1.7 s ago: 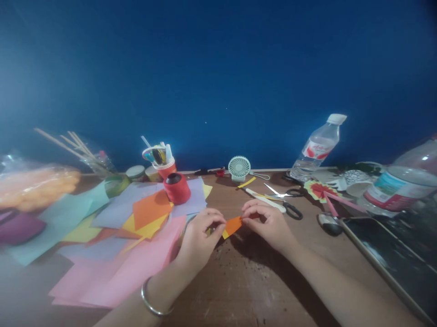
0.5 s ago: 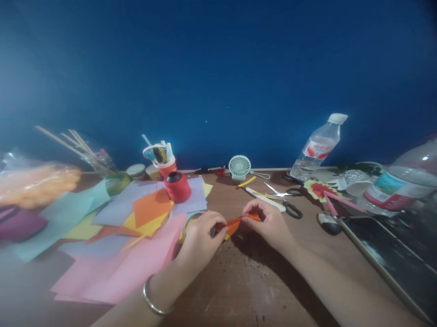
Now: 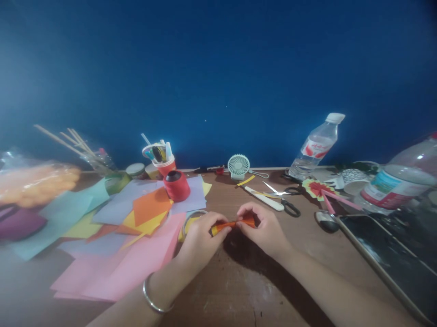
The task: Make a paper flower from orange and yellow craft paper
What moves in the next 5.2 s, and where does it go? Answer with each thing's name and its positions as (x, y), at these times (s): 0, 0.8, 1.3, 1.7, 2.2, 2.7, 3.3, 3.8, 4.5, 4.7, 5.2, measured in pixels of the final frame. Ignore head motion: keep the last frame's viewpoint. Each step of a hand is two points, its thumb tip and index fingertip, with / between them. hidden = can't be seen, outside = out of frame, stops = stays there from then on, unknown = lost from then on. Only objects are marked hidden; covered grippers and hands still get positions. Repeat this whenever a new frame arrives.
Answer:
orange pleated paper with yellow edge: (233, 223) (232, 222) (232, 221) (231, 219) (231, 216) (232, 216) (238, 221) (237, 219) (238, 222) (238, 219) (240, 214)
left hand: (228, 228)/(228, 224) (223, 220)/(223, 218) (228, 228)/(225, 222) (223, 223)/(224, 226) (221, 218)/(221, 219) (220, 217)/(215, 213) (234, 232)/(231, 235) (233, 233)/(232, 236) (233, 230)/(236, 237) (231, 229)/(232, 224) (226, 230)/(230, 215)
right hand: (241, 223)/(239, 217) (240, 224)/(236, 222) (240, 220)/(238, 223) (240, 219)/(240, 221) (241, 218)/(241, 218) (242, 216)/(244, 211) (249, 204)/(256, 189) (238, 214)/(241, 222) (246, 209)/(251, 214) (248, 206)/(253, 211) (240, 214)/(237, 208)

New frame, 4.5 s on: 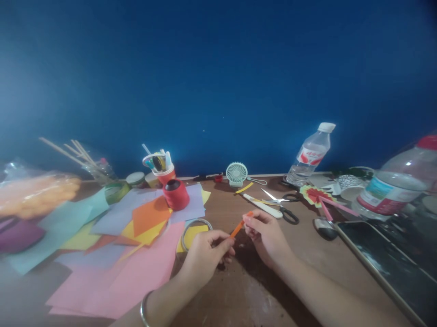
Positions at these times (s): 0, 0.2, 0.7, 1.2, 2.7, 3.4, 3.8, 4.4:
orange pleated paper with yellow edge: (236, 231) (236, 228) (238, 222) (236, 227) (237, 243) (227, 230) (230, 226) (230, 223)
left hand: (232, 239)/(235, 246) (230, 238)/(231, 233) (225, 239)/(229, 224) (224, 237)/(231, 232) (235, 240)/(236, 242) (226, 229)/(228, 228) (223, 226)/(224, 227) (219, 221)/(219, 227)
right hand: (244, 217)/(249, 222) (246, 214)/(251, 219) (238, 223)/(235, 216) (249, 211)/(248, 214) (237, 224)/(236, 216) (234, 224)/(234, 222) (236, 220)/(237, 222) (242, 214)/(243, 217)

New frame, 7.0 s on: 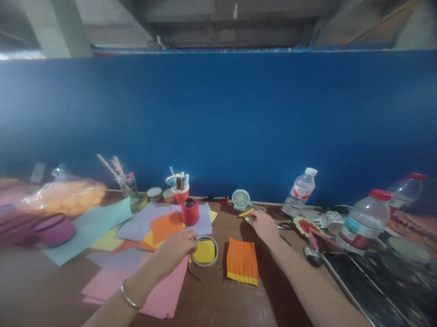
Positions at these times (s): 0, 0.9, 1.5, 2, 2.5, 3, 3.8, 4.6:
thin roll of white tape: (204, 251) (211, 242) (220, 235) (221, 240) (230, 245) (241, 255) (229, 249) (230, 251)
narrow yellow paper strip: (247, 213) (254, 203) (241, 250) (245, 245) (244, 247) (246, 248) hidden hidden
left hand: (194, 249)/(194, 258) (212, 243)/(211, 242) (233, 242)/(229, 235) (230, 255)/(231, 246) (240, 257)/(239, 254) (241, 257)/(244, 264) (236, 252)/(238, 260) (223, 244)/(227, 247)
right hand: (255, 219)/(250, 218) (265, 199)/(263, 199) (244, 236)/(248, 236) (240, 233)/(242, 234) (240, 230)/(240, 231) (240, 228)/(240, 228) (241, 235)/(243, 237) (232, 237)/(235, 243)

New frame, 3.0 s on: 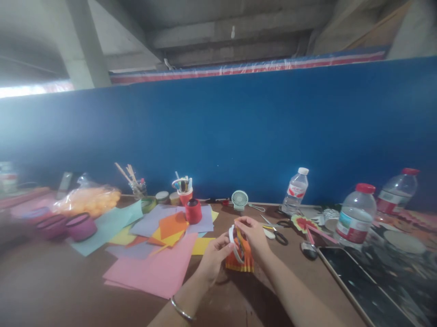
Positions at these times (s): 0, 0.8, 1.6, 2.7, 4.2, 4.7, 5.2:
thin roll of white tape: (236, 244) (226, 239) (227, 241) (224, 271) (219, 251) (227, 266) (228, 268)
narrow yellow paper strip: (240, 237) hidden hidden (227, 228) (216, 224) (212, 232) (220, 232)
left hand: (235, 244)/(238, 250) (232, 241)/(233, 248) (220, 233)/(224, 237) (224, 233)/(227, 235) (207, 226)/(212, 220) (210, 224)/(209, 221) (219, 231)/(217, 227)
right hand: (236, 221)/(236, 222) (236, 226)/(237, 228) (229, 229)/(232, 234) (227, 231)/(228, 239) (220, 234)/(220, 236) (224, 227)/(226, 230) (222, 230)/(223, 235)

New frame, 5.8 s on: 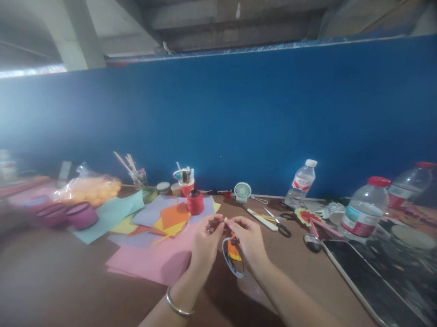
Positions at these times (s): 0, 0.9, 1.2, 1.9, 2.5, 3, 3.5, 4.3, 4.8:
thin roll of white tape: (233, 257) (231, 257) (230, 257) (229, 258) (230, 259) (229, 259) (226, 263) (221, 266) (221, 265)
narrow yellow paper strip: (226, 221) (226, 225) (227, 223) hidden hidden hidden (224, 230) (220, 227) (220, 225)
left hand: (224, 223)/(221, 218) (226, 223)/(221, 218) (227, 223)/(222, 219) (226, 223)/(223, 221) (225, 224)/(223, 222) (226, 225)/(222, 221) (218, 219)/(218, 217) (218, 218)/(214, 213) (217, 215)/(215, 213)
right hand: (227, 220)/(228, 227) (227, 219)/(228, 227) (228, 220)/(228, 227) (229, 221)/(228, 227) (230, 220)/(228, 226) (230, 223)/(228, 228) (226, 222)/(223, 229) (222, 228)/(223, 227) (224, 226)/(230, 226)

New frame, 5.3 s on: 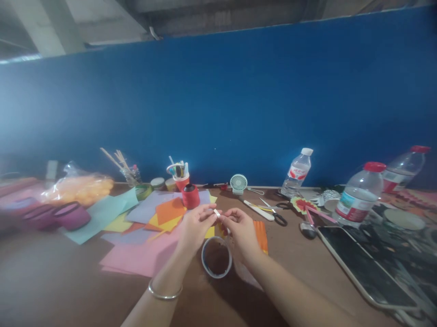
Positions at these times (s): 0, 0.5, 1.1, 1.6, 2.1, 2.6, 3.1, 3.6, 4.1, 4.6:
right hand: (221, 215)/(227, 217) (220, 216)/(225, 218) (219, 217)/(224, 219) (219, 217)/(224, 220) (220, 217)/(225, 219) (218, 217)/(226, 215) (218, 218)/(226, 216) (219, 218)/(225, 218) (219, 217)/(223, 223) (219, 220)/(219, 226)

